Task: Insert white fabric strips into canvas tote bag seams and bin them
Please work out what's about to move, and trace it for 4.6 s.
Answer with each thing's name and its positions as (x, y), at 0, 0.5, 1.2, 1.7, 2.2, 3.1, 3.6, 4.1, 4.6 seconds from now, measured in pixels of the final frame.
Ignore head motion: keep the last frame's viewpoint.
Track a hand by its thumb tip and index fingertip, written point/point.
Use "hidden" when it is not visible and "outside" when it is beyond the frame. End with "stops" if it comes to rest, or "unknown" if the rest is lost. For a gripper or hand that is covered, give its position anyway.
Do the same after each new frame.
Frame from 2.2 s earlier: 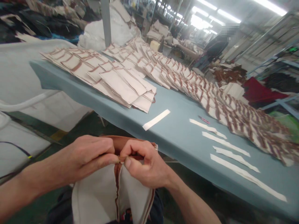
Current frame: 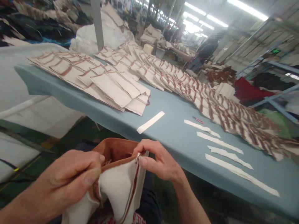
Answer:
canvas tote bag with brown lining: (112, 182) (118, 186) (111, 182) (109, 182) (104, 184) (110, 186) (112, 181) (114, 179) (113, 182)
right hand: (132, 161)/(133, 161) (121, 180)/(135, 164) (106, 173)/(125, 152) (114, 165)/(118, 162) (118, 164)/(114, 164) (115, 165)/(121, 170) (119, 162)/(117, 163) (121, 153)/(118, 160) (118, 157)/(117, 158)

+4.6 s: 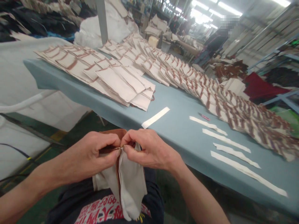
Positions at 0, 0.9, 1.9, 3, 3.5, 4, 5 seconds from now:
canvas tote bag with brown lining: (121, 173) (127, 177) (131, 187) (127, 176) (124, 172) (128, 176) (121, 174)
right hand: (125, 149)/(124, 151) (122, 161)/(130, 160) (129, 165)/(134, 167) (127, 169)/(139, 158) (131, 165)/(148, 158) (120, 173)/(139, 157) (117, 162)/(134, 155)

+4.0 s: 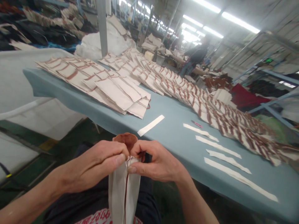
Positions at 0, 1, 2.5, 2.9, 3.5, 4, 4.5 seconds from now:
canvas tote bag with brown lining: (124, 182) (118, 180) (118, 182) (118, 182) (120, 178) (119, 171) (126, 157)
left hand: (123, 154)/(118, 172) (121, 153)/(114, 169) (127, 160)/(110, 169) (123, 160)/(116, 173) (122, 153)/(105, 171) (120, 162)/(109, 176) (126, 147)/(118, 161)
right hand: (118, 177)/(135, 163) (114, 168)/(130, 162) (121, 162)/(127, 165) (122, 159)/(124, 162) (123, 152)/(124, 158) (119, 158)/(119, 163) (142, 137)/(144, 131)

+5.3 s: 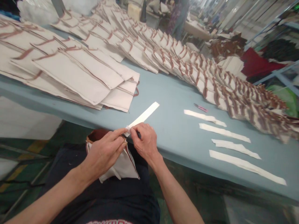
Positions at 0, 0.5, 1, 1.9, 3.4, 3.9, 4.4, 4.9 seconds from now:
canvas tote bag with brown lining: (117, 163) (118, 165) (118, 163) (119, 156) outside outside outside outside
white fabric strip: (143, 118) (141, 118) (145, 116) (199, 88) (81, 181) (76, 182) (74, 198) (70, 219)
left hand: (124, 142)/(124, 145) (123, 140)/(124, 144) (128, 140)/(126, 145) (128, 138)/(127, 146) (77, 184)/(90, 154) (56, 200)/(74, 192) unknown
right hand: (133, 129)/(132, 135) (141, 117)/(140, 123) (160, 104)/(157, 110) (218, 66)/(216, 70) (114, 136)/(113, 146) (113, 163)/(124, 164) (120, 185)/(122, 176) (62, 211)/(73, 209)

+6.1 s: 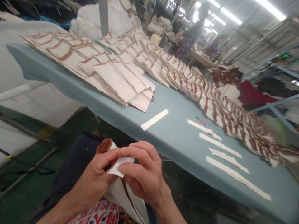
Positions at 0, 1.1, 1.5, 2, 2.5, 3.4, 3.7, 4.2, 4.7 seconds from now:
canvas tote bag with brown lining: (121, 188) (110, 186) (113, 185) (115, 187) (120, 184) (118, 180) (118, 181) (118, 180) (116, 170)
white fabric strip: (121, 167) (124, 191) (123, 187) (130, 189) (133, 180) (129, 180) (129, 182) (130, 181) (127, 177)
left hand: (126, 167)/(133, 162) (129, 158)/(114, 176) (129, 155)/(119, 178) (125, 173)/(123, 178) (129, 168)/(128, 171) (129, 160)/(125, 170) (130, 161)/(123, 171) (129, 162)/(121, 172) (125, 166)/(123, 171)
right hand: (124, 167)/(113, 175) (114, 181)/(121, 188) (121, 175)/(125, 187) (122, 176)/(129, 184) (127, 167)/(134, 174) (124, 159)/(129, 165) (124, 158)/(129, 161) (122, 158)/(132, 162) (120, 163)/(135, 167)

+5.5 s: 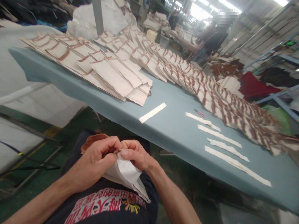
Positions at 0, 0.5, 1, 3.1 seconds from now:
canvas tote bag with brown lining: (116, 167) (109, 171) (105, 170) (109, 167)
white fabric strip: (128, 170) (122, 166) (115, 182) (115, 184)
left hand: (116, 154)/(117, 161) (110, 153)/(116, 160) (99, 157)/(104, 169) (110, 159)/(94, 171)
right hand: (116, 154)/(128, 156) (128, 138)/(128, 132) (109, 158)/(120, 157) (121, 164)/(119, 168)

